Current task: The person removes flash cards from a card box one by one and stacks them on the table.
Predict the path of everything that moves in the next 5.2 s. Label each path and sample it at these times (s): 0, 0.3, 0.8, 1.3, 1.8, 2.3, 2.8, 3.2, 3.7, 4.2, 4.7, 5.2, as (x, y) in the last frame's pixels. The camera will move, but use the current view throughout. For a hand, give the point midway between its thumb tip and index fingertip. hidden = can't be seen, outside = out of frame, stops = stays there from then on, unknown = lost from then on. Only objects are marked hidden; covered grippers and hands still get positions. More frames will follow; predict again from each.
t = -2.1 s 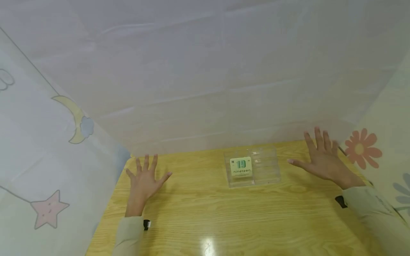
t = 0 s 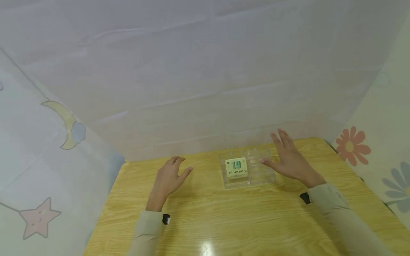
left hand: (192, 164) (196, 163) (208, 162) (219, 163) (226, 161) (229, 161) (234, 162) (236, 162) (241, 165) (245, 166) (246, 167) (247, 168)
right hand: (273, 147) (269, 148) (265, 151) (260, 154) (259, 156) (259, 156) (259, 157) (257, 157) (259, 157) stops

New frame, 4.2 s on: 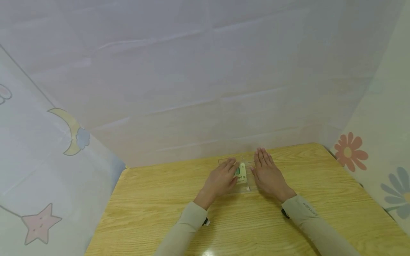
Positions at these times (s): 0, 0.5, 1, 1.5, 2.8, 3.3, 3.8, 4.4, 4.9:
left hand: (243, 171) (244, 172) (246, 173) (245, 173) (241, 171) (242, 172) (240, 170) (238, 169) (235, 167)

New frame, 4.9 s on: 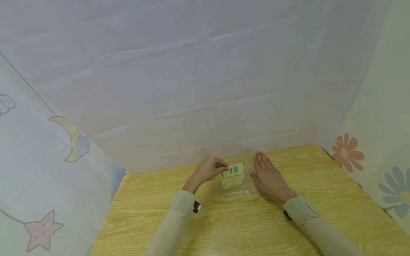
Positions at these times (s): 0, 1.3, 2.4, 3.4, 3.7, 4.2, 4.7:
"nineteen" flash card: (233, 172) (212, 169) (208, 178) (207, 186) (207, 190) (208, 195) (207, 195)
left hand: (233, 170) (208, 163) (204, 172) (203, 180) (204, 183) (205, 187) (204, 188)

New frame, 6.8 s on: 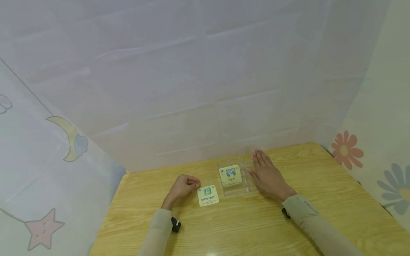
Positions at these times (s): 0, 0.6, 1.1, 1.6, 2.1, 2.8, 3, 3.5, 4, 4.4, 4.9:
left hand: (204, 185) (205, 183) (209, 181) (214, 177) (217, 176) (226, 171) (228, 171) (231, 169) (234, 172) stops

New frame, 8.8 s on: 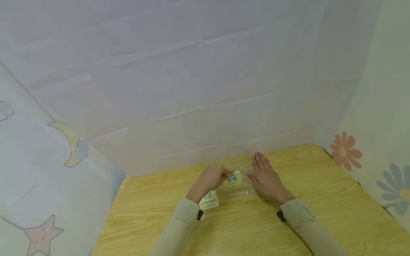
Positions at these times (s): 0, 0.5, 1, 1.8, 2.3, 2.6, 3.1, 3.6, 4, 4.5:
"first" flash card: (233, 180) (232, 180) (233, 180) (233, 177) (232, 172) (229, 173) (224, 173) (218, 178) (213, 183) (208, 191)
left hand: (236, 176) (235, 175) (236, 176) (235, 172) (232, 168) (228, 168) (222, 167) (216, 171) (212, 176) (208, 184)

